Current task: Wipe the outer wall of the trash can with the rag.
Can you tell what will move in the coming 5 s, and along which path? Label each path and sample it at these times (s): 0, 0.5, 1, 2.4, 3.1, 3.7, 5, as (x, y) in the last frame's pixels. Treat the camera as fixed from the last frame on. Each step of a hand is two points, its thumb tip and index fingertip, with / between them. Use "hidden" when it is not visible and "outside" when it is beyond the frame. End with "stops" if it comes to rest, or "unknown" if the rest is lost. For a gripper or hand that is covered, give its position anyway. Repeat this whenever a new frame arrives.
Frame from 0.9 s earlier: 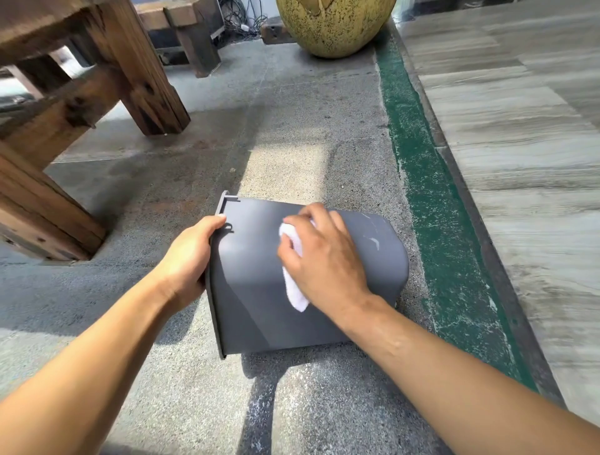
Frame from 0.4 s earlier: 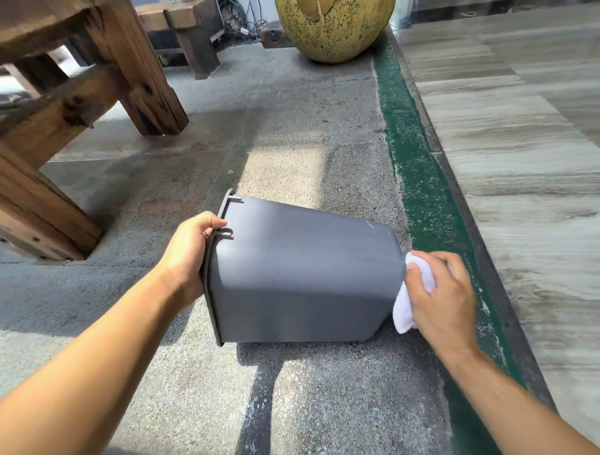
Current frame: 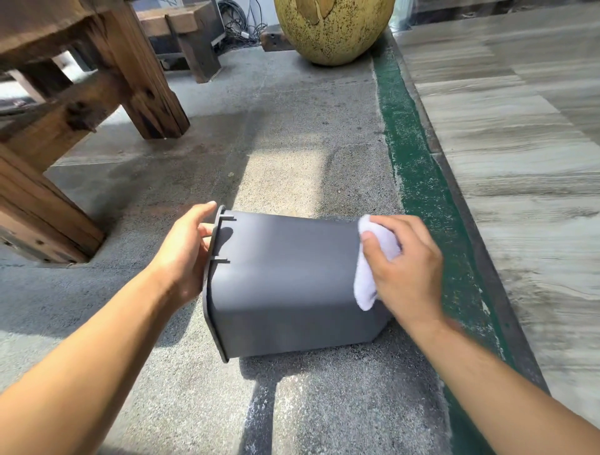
gray plastic trash can: (298, 284) (305, 286) (297, 295) (287, 299) (290, 292) (290, 295) (283, 279)
white rag: (372, 260) (241, 268) (383, 260) (277, 270) (404, 285) (240, 304) (372, 254)
left hand: (216, 202)/(236, 233) (219, 204)/(235, 228) (217, 212)/(231, 234) (209, 238)/(216, 243) (207, 226)/(231, 238) (216, 258)/(216, 277) (224, 226)/(223, 226)
right hand: (368, 235)/(370, 222) (240, 245)/(244, 231) (383, 236)/(382, 229) (269, 239)/(276, 232) (399, 253)/(398, 250) (236, 276)/(244, 265) (363, 231)/(361, 216)

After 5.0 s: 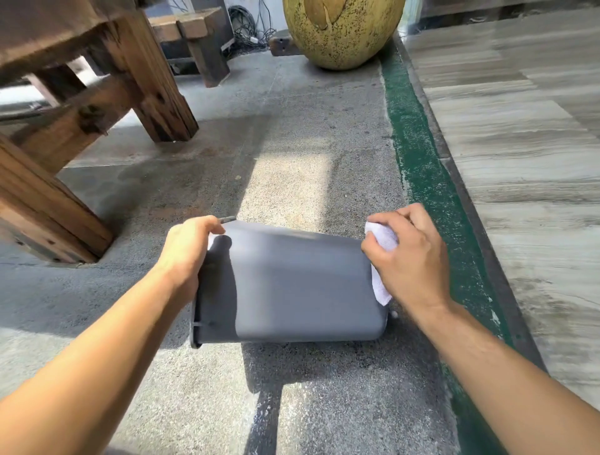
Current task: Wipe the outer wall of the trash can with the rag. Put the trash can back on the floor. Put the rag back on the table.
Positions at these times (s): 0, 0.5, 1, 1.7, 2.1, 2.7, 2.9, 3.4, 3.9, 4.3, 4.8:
gray plastic trash can: (289, 284) (276, 274) (310, 260) (256, 279) (256, 257) stops
white rag: (380, 261) (323, 278) (436, 266) (370, 264) (381, 291) outside hidden hidden hidden hidden outside
left hand: (231, 230)/(230, 230) (269, 170)/(282, 202) (225, 213)/(208, 230) (149, 217)/(159, 275) (110, 260)/(136, 280) outside unknown
right hand: (370, 237)/(369, 223) (272, 218)/(307, 232) (393, 206)/(411, 230) (327, 213)/(351, 241) (373, 248)/(361, 276) (283, 335)/(266, 397) unknown

